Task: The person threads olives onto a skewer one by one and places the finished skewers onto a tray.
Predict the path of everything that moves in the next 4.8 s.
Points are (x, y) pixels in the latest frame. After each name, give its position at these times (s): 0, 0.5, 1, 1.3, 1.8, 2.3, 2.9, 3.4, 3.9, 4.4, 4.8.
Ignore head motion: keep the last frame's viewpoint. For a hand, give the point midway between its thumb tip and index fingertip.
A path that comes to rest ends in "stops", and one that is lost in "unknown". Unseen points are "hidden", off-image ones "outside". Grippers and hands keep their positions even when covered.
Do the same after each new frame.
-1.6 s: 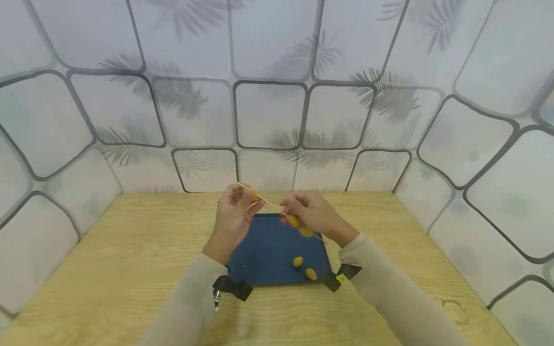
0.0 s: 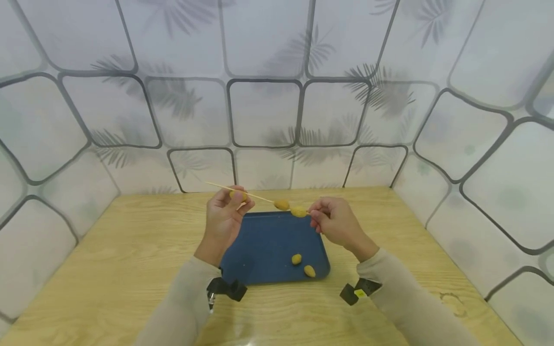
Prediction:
wooden skewer with olives: (265, 200) (263, 200) (262, 201) (259, 201) (257, 197) (258, 199) (278, 204) (303, 202) stops
yellow-green olive: (235, 194) (239, 196) (247, 199) (250, 201) (261, 200) (262, 203) (281, 207) (303, 202) stops
yellow-green olive: (296, 259) (296, 259) (296, 259) (296, 259) (296, 259) (296, 259) (296, 259) (296, 259) (296, 259) (292, 256) (283, 233)
left hand: (241, 192) (247, 192) (254, 196) (258, 197) (261, 193) (262, 199) (279, 202) (295, 227) (303, 255) (295, 252) (286, 230)
right hand: (310, 214) (306, 213) (302, 215) (298, 214) (301, 210) (302, 216) (318, 224) (336, 226) stops

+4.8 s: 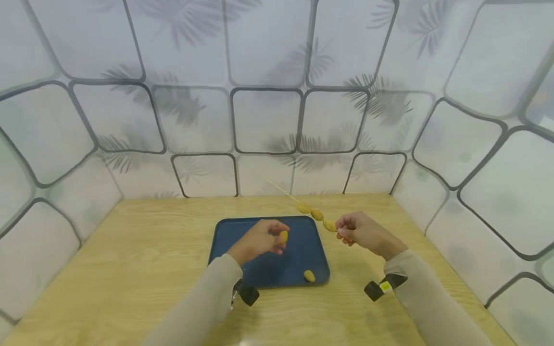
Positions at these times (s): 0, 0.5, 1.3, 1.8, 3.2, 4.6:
wooden skewer with olives: (303, 207) (303, 207) (295, 220) (291, 223) (288, 220) (280, 220)
yellow-green olive: (304, 208) (306, 209) (298, 224) (295, 227) (294, 225) (284, 225)
yellow-green olive: (283, 236) (266, 220) (245, 203) (240, 198) (235, 195) (227, 188)
left hand: (287, 234) (268, 213) (244, 197) (240, 193) (235, 190) (227, 183)
right hand: (336, 232) (337, 235) (333, 241) (331, 241) (330, 242) (320, 246)

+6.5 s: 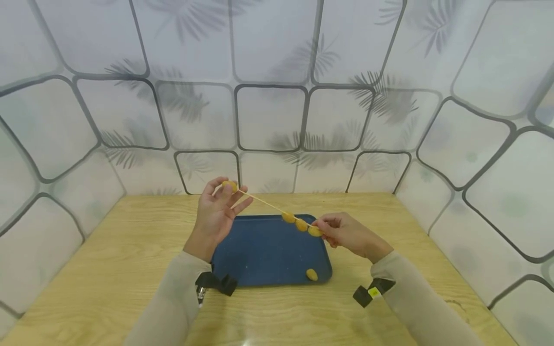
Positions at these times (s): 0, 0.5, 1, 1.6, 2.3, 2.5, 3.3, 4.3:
wooden skewer with olives: (284, 212) (286, 215) (278, 234) (274, 232) (280, 230) (288, 216) stops
yellow-green olive: (288, 217) (291, 222) (284, 237) (279, 234) (286, 235) (293, 221) stops
right hand: (313, 227) (310, 232) (312, 237) (316, 238) (322, 245) (326, 240) (329, 238) (329, 236)

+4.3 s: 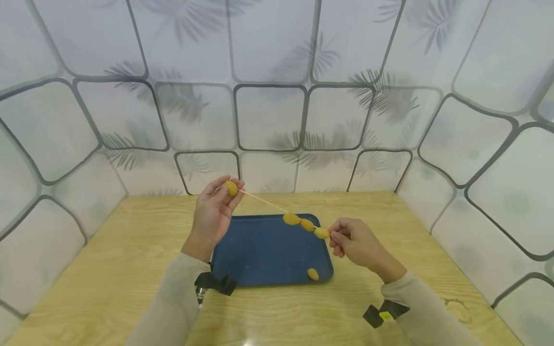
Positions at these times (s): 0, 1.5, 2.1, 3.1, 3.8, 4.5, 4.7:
wooden skewer with olives: (287, 212) (284, 215) (282, 216) (281, 215) (272, 210) (261, 208) (261, 208)
yellow-green olive: (291, 219) (287, 221) (285, 221) (282, 220) (274, 214) (261, 212) (261, 212)
yellow-green olive: (231, 188) (232, 188) (231, 189) (231, 188) (225, 180) (218, 174) (217, 174)
right hand: (330, 236) (325, 240) (323, 241) (320, 239) (308, 236) (296, 238) (296, 237)

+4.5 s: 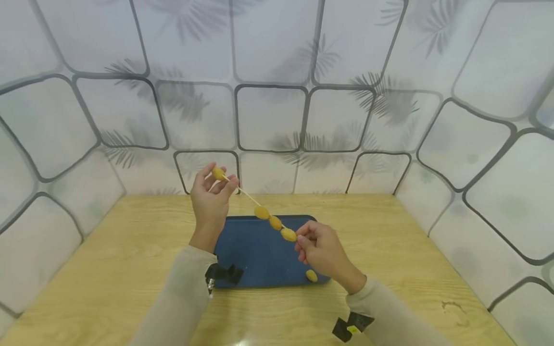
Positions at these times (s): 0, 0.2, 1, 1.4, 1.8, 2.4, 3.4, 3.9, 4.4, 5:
wooden skewer with olives: (261, 209) (261, 208) (262, 208) (262, 208) (263, 207) (265, 209) (267, 204) (272, 205) stops
yellow-green olive: (261, 212) (261, 212) (263, 212) (262, 212) (264, 212) (265, 214) (270, 209) (274, 211) stops
yellow-green olive: (218, 174) (218, 173) (221, 174) (221, 174) (220, 174) (222, 177) (226, 174) (229, 177) stops
right hand: (296, 239) (296, 238) (297, 238) (296, 237) (297, 237) (298, 238) (304, 234) (309, 235) stops

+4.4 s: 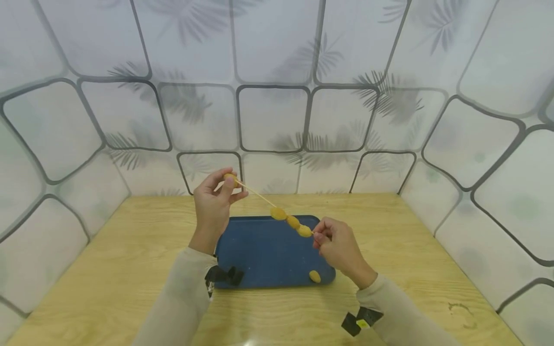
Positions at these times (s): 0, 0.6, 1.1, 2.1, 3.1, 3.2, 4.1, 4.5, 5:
left hand: (235, 173) (237, 174) (223, 169) (226, 173) (231, 177) (232, 177) (234, 180) (240, 179) (247, 184)
right hand: (316, 237) (316, 236) (305, 230) (311, 228) (312, 235) (312, 236) (310, 238) stops

